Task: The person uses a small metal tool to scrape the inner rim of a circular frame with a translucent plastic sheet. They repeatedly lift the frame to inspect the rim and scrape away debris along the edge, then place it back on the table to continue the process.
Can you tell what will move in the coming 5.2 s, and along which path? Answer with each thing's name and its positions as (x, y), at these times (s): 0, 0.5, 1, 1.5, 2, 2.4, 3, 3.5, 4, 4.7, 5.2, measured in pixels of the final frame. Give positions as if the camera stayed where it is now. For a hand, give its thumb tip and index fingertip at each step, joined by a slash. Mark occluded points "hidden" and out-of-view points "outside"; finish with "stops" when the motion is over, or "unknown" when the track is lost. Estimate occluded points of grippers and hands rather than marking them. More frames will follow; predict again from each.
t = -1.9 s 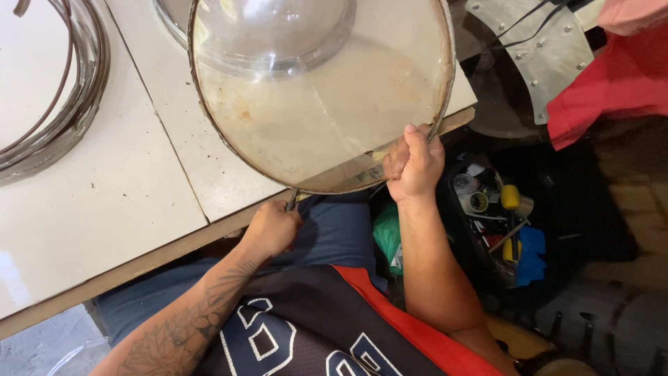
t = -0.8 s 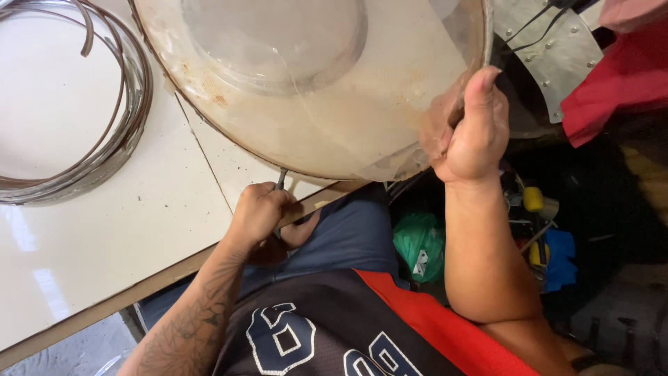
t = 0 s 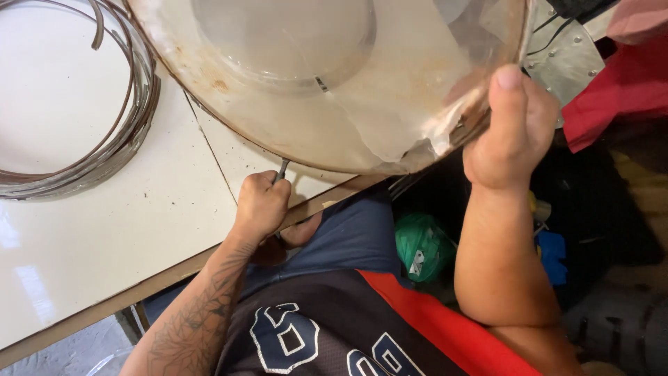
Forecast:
round metal frame with translucent plastic sheet: (330, 54) (314, 51) (310, 45) (339, 30) (336, 31) (330, 32) (340, 36) (339, 33) (352, 29) (339, 11) (324, 23)
small metal pincers: (281, 173) (274, 173) (267, 169) (270, 162) (272, 160) (266, 151) (272, 155) (270, 148) (275, 152) (274, 144) (278, 143)
left hand: (279, 186)/(271, 199) (273, 188)/(263, 198) (267, 181)/(253, 193) (278, 170)/(272, 190) (276, 172)/(286, 178) (266, 170)/(255, 177) (270, 173)/(263, 179) (278, 158)/(280, 169) (273, 170)/(290, 171) (281, 161)/(272, 172) (284, 162)/(283, 169)
right hand: (510, 74)/(473, 115) (480, 4)/(459, 31) (485, 2)/(452, 58) (532, 1)/(498, 69) (532, 5)/(496, 73) (520, 22)/(482, 80) outside/(505, 69) (539, 6)/(490, 71) (564, 9)/(509, 75) (536, 41)/(492, 94) (503, 72)/(459, 118)

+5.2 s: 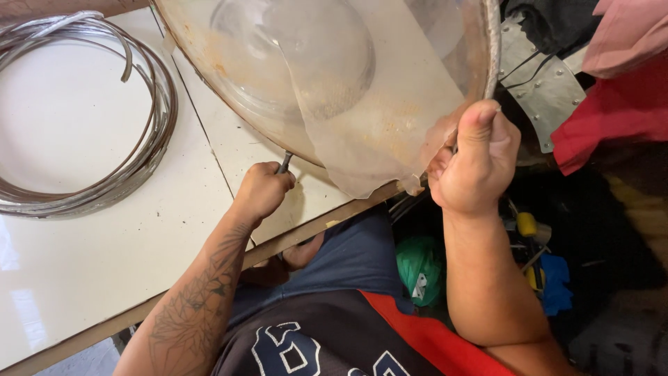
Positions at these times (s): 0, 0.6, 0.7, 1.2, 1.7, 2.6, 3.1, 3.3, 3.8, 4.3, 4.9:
round metal frame with translucent plastic sheet: (329, 61) (344, 61) (343, 57) (343, 57) (345, 60) (329, 63) (340, 63) (344, 57) (344, 62) (324, 70) (344, 69)
left hand: (289, 184)/(288, 190) (279, 189)/(271, 194) (278, 189)/(269, 194) (287, 182)/(287, 192) (289, 182)/(283, 196) (279, 189)/(270, 195) (291, 177)/(284, 194) (284, 185)/(294, 189) (294, 184)/(288, 197) stops
right hand: (487, 102)/(451, 141) (514, 63)/(472, 106) (502, 47)/(471, 90) (508, 60)/(477, 114) (513, 62)/(474, 112) (505, 87)/(463, 133) (507, 61)/(479, 110) (512, 62)/(483, 114) (511, 72)/(473, 116) (483, 109)/(445, 144) (503, 63)/(471, 108)

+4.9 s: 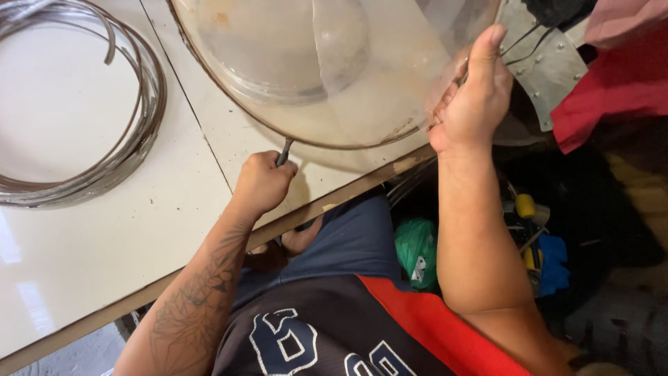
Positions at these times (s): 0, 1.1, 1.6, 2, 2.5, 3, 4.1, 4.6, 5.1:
round metal frame with translucent plastic sheet: (336, 44) (347, 41) (345, 41) (343, 43) (337, 43) (346, 37) (358, 59) (354, 73) (351, 70)
small metal pincers: (283, 155) (289, 156) (289, 153) (287, 150) (284, 149) (285, 154) (262, 175) (266, 172) (277, 185)
left hand: (289, 168)/(279, 179) (296, 169)/(298, 179) (299, 166)/(285, 177) (284, 169)/(273, 173) (282, 166)/(274, 173) (291, 166)/(289, 178) (262, 191)/(255, 187) (254, 181)/(257, 156) (263, 192)/(258, 185)
right hand: (502, 31)/(469, 82) (525, 45)/(487, 91) (517, 54)/(470, 96) (506, 66)/(465, 106) (524, 24)/(472, 70) (488, 33)/(450, 60) (463, 85)/(439, 115) (450, 99)/(427, 123) (452, 96)/(429, 125)

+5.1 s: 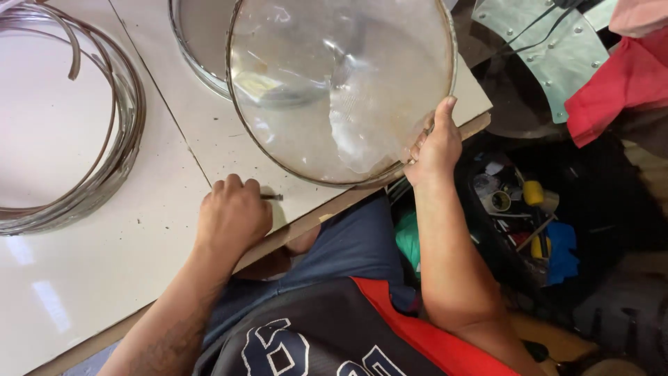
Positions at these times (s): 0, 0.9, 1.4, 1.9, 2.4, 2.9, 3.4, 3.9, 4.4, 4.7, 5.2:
round metal frame with translucent plastic sheet: (341, 71) (327, 58) (331, 57) (334, 59) (331, 60) (326, 63) (326, 65) (331, 64) (333, 65) (333, 64) (327, 66)
small metal pincers: (267, 197) (260, 227) (275, 233) (285, 216) (284, 211) (279, 201) (279, 198) (277, 198) (274, 193) (273, 191) (263, 193)
left hand: (253, 206)/(247, 198) (233, 246)/(251, 250) (277, 253)/(297, 237) (289, 237)/(306, 217) (284, 231)/(303, 210) (284, 217)/(293, 215) (284, 210)/(288, 217) (280, 215)/(297, 205) (276, 209)/(286, 209) (272, 204)/(281, 209) (259, 207)/(255, 219)
right hand: (453, 97)/(429, 128) (481, 100)/(442, 136) (502, 103)/(462, 148) (524, 108)/(471, 149) (515, 125)/(468, 156) (502, 145)/(456, 174) (493, 151)/(449, 183) (499, 144)/(452, 170) (507, 151)/(452, 179) (498, 144)/(450, 176) (486, 95)/(454, 81)

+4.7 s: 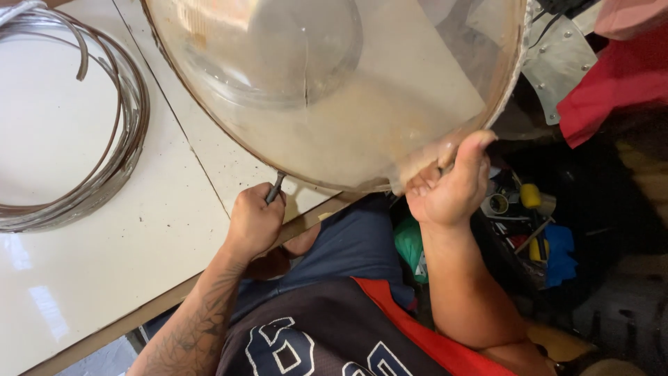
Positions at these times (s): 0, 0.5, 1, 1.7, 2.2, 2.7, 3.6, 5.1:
round metal frame with translucent plastic sheet: (334, 63) (328, 66) (324, 68) (322, 63) (327, 64) (319, 68) (326, 63) (317, 65)
small metal pincers: (274, 189) (265, 190) (267, 193) (265, 189) (263, 185) (262, 183) (268, 188) (268, 185)
left hand: (274, 202)/(282, 207) (262, 204)/(258, 216) (267, 214)/(284, 200) (265, 207)/(279, 199) (263, 199)/(277, 195) (258, 199)/(251, 206) (268, 207)/(281, 201) (264, 202)/(257, 210)
right hand: (491, 138)/(447, 169) (480, 90)/(449, 79) (490, 60)/(470, 102) (499, 58)/(452, 105) (508, 81)/(458, 120) (495, 117)/(442, 148) (505, 50)/(460, 92) (485, 52)/(448, 91)

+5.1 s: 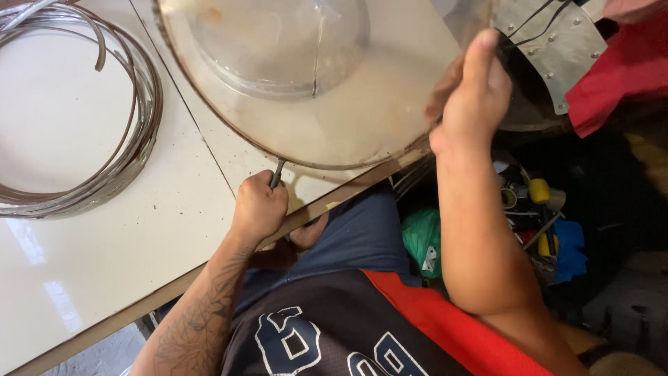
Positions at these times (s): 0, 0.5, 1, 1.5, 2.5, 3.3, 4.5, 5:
round metal frame with translucent plastic sheet: (326, 52) (326, 41) (333, 48) (323, 47) (334, 41) (329, 46) stops
small metal pincers: (277, 175) (280, 168) (285, 171) (282, 164) stops
left hand: (273, 192)/(266, 199) (289, 177)/(296, 178) (285, 186)/(298, 186) (282, 181)/(273, 187) (289, 173)/(283, 192) (290, 173)/(288, 187) (286, 181)/(298, 182) (291, 176)/(285, 188)
right hand: (491, 35)/(455, 76) (506, 38)/(457, 81) (518, 37)/(465, 85) (495, 62)/(443, 103) (499, 31)/(455, 70) (492, 45)/(443, 85) (492, 34)/(448, 71) (491, 41)/(445, 82)

